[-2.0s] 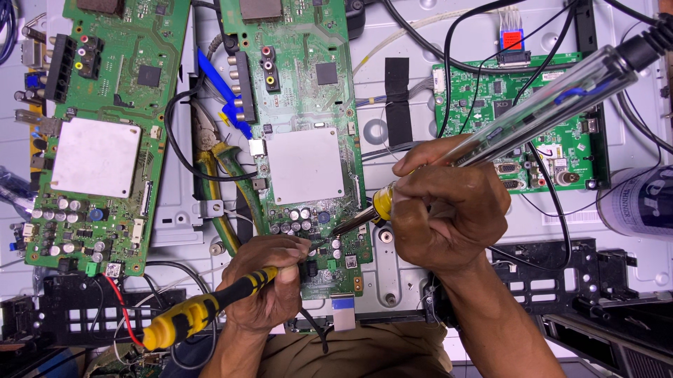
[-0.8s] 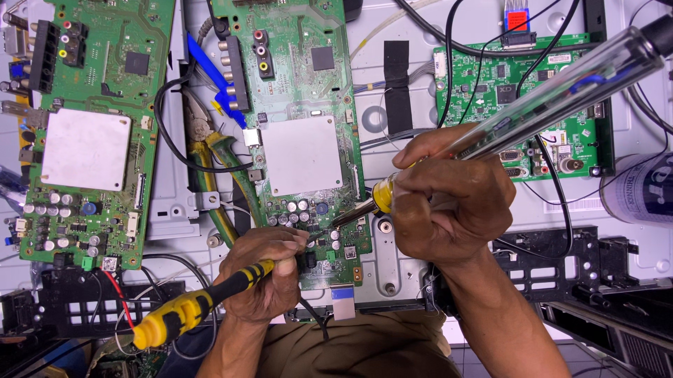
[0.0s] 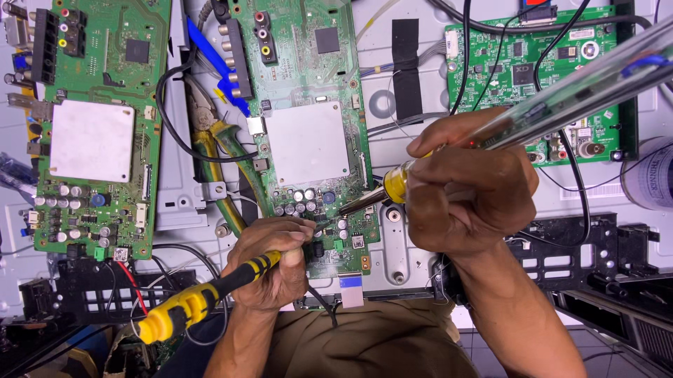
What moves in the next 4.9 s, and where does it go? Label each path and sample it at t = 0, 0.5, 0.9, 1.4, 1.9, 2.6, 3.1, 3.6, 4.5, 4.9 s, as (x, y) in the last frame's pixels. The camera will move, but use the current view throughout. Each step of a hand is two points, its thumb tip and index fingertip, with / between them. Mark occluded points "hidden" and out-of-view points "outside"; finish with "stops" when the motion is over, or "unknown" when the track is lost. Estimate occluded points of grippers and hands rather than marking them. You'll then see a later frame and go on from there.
soldering iron with clear handle and yellow collar: (505, 130) (504, 130) (504, 131) (501, 134) (500, 138) (498, 139) (496, 138) stops
yellow and black screwdriver: (240, 276) (236, 277) (234, 276) (234, 275) (234, 276) (232, 277) (228, 277) (232, 275) (231, 275) (226, 278)
right hand: (438, 163)/(433, 168) (435, 165)/(432, 168) (436, 164)/(431, 170) (435, 165)/(431, 171) (433, 170)/(426, 173) (431, 165)/(427, 171) (424, 169)/(426, 173) (422, 166)/(421, 173) stops

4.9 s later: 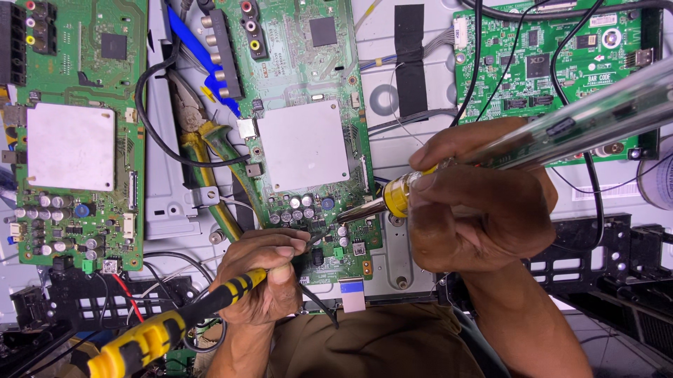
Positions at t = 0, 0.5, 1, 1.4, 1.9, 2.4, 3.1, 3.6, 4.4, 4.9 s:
soldering iron with clear handle and yellow collar: (513, 150) (506, 148) (521, 140) (527, 149) (512, 149) stops
yellow and black screwdriver: (219, 297) (224, 295) (224, 292) (220, 287) (227, 285) stops

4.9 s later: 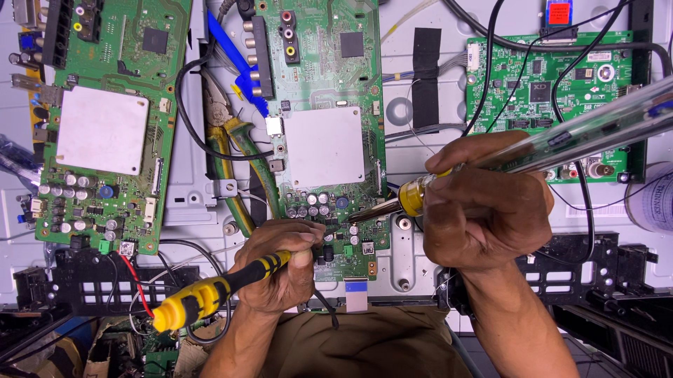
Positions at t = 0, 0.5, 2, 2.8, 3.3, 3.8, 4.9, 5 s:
soldering iron with clear handle and yellow collar: (519, 156) (538, 164) (496, 167) (497, 168) (477, 169) (499, 152) (570, 192) (598, 188)
yellow and black screwdriver: (249, 273) (246, 274) (240, 258) (387, 324) (347, 301) (220, 244) (257, 194) (256, 197)
left hand: (302, 251)/(300, 243) (301, 253)/(298, 244) (291, 240)/(249, 248) (402, 328)/(400, 334) (352, 262)/(355, 258) (202, 246)/(193, 205) (250, 230)/(260, 177) (248, 229)/(259, 178)
right hand: (453, 180)/(451, 191) (461, 188)/(456, 193) (485, 180)/(515, 183) (490, 184)/(524, 188) (477, 177)/(510, 182) (511, 159)/(530, 136) (573, 186)/(623, 211) (603, 188)/(645, 200)

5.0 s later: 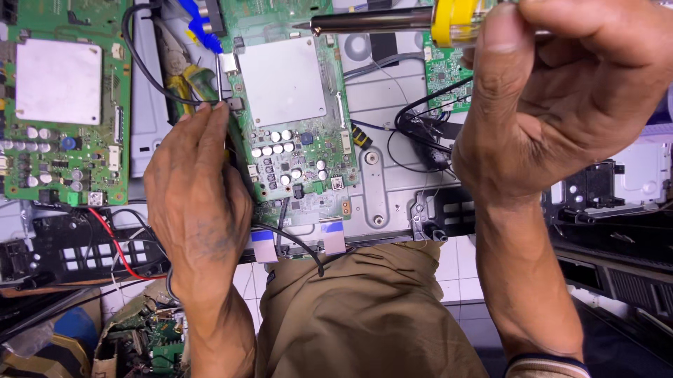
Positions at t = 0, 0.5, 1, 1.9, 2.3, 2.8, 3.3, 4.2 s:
soldering iron with clear handle and yellow collar: (510, 15) (400, 6) (234, 44) (225, 48) (292, 26) (336, 6) (359, 2) outside
yellow and black screwdriver: (225, 142) (237, 153) stops
green circuit board with square white heatsink: (62, 37) (67, 51) (64, 59) (28, 52) (31, 30) (28, 29) stops
grey sheet-metal chassis plate: (145, 103) (150, 101) (145, 91) (111, 83) (120, 44) (117, 39) (111, 60) (100, 80)
left hand: (215, 165)/(219, 107) (128, 184)/(83, 128) (178, 174)/(148, 133) (144, 172)/(126, 125) (159, 105)/(159, 92) (146, 105)/(135, 101) (141, 135)/(130, 128) (159, 128)/(168, 129)
right hand: (515, 16)/(550, 12) (408, 24)/(428, 13) (233, 59)/(249, 69) (225, 73)/(254, 67) (282, 47)/(318, 47) (331, 29)/(365, 25) (353, 23)/(385, 17) (339, 17)/(372, 10)

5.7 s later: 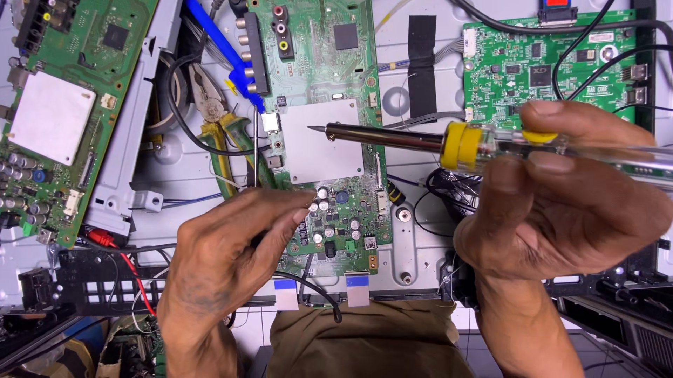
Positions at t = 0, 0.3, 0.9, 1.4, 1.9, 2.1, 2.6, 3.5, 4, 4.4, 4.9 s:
soldering iron with clear handle and yellow collar: (520, 147) (549, 162) (510, 170) (525, 161) (536, 166) (530, 163) (522, 160) (507, 158) stops
left hand: (293, 218)/(308, 200) (300, 213)/(323, 199) (318, 218)/(328, 206) (314, 219)/(341, 199) (303, 220)/(324, 200) (306, 222)/(329, 200) (316, 222)/(326, 210) (322, 222)/(325, 220) stops
right hand: (521, 158)/(560, 169) (564, 179)/(588, 178) (494, 185)/(481, 186) (478, 175)/(471, 179) (491, 178)/(483, 184) (485, 178)/(482, 185) (467, 177)/(459, 182) (452, 182)/(447, 184) (448, 182)/(445, 184) stops

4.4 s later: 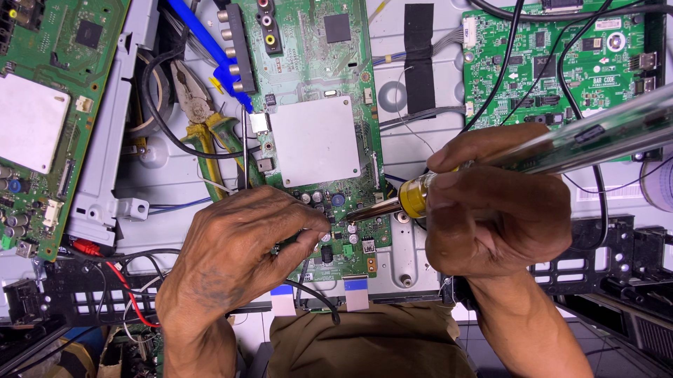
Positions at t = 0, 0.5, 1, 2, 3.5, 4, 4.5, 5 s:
soldering iron with clear handle and yellow collar: (513, 160) (513, 162) (516, 164) (517, 162) (517, 166) (525, 168) stops
right hand: (453, 187)/(443, 189) (452, 189)/(443, 190) (450, 190)/(445, 190) (451, 191)/(447, 190) (449, 199)/(446, 195) (455, 203)/(449, 195) stops

